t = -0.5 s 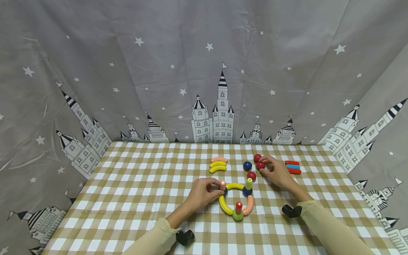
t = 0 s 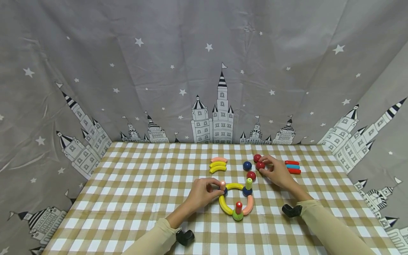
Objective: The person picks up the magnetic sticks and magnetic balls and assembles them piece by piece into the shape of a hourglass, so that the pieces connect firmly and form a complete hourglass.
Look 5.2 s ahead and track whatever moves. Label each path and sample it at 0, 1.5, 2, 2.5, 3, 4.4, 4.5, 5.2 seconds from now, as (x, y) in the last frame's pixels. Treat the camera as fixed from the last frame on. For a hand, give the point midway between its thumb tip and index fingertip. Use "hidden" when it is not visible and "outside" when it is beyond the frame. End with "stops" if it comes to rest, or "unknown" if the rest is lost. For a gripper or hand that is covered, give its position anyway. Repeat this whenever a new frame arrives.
red magnetic ball: (260, 166) (255, 173) (248, 182) (240, 197) (240, 199) (237, 191) stops
right hand: (252, 165) (246, 173) (239, 183) (231, 198) (231, 200) (229, 191) stops

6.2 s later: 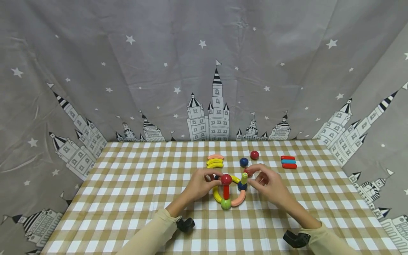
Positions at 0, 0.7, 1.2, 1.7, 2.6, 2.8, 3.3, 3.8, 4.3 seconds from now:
left hand: (216, 179) (216, 179) (216, 179) (215, 177) (224, 179) stops
right hand: (239, 175) (236, 176) (230, 178) (230, 178) (229, 182) (229, 183) (228, 181) (242, 175) (262, 167)

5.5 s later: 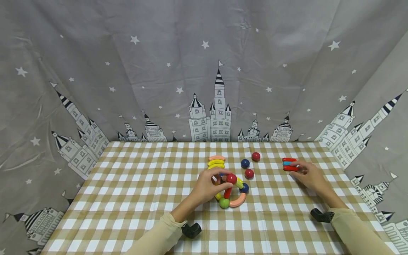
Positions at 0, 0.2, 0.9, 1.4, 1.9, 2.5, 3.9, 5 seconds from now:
red magnetic stick: (291, 169) (290, 171) (288, 174) (287, 176) (285, 177) (274, 171) (233, 171) (230, 172)
right hand: (281, 169) (280, 171) (276, 174) (274, 175) (273, 177) (265, 171) (225, 171) (222, 171)

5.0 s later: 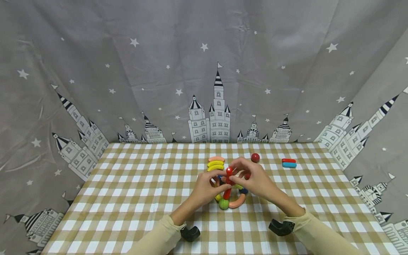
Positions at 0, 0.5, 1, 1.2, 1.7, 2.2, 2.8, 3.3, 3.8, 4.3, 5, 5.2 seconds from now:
light blue magnetic stick: (289, 165) (289, 165) (289, 165) (289, 165) (289, 165) (289, 165) (289, 167) (289, 168) (290, 172) (286, 171) (271, 167) (265, 167)
right hand: (222, 172) (236, 169) (261, 163) (269, 161) (279, 161) (280, 162) (278, 167) (278, 168) (280, 172) (275, 169) (263, 165) (258, 165)

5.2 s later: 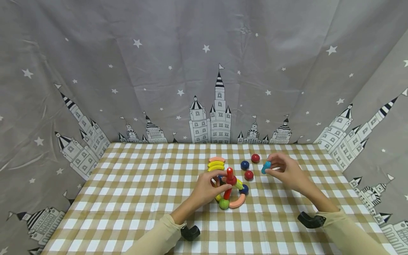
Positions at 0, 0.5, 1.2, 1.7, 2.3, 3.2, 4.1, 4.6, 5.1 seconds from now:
light blue magnetic stick: (266, 167) (250, 170) (240, 173) stops
right hand: (258, 165) (243, 169) (234, 172) (233, 171) (234, 171) (241, 173) (241, 175) (243, 175) (245, 173)

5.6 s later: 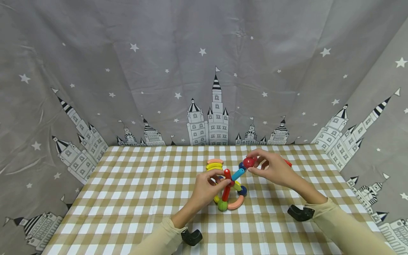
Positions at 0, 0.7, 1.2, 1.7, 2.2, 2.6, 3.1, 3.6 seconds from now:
red magnetic ball: (249, 163) (227, 164) stops
right hand: (239, 165) (220, 165) (218, 168) (217, 168) (220, 167) (223, 168) (235, 157) (243, 153)

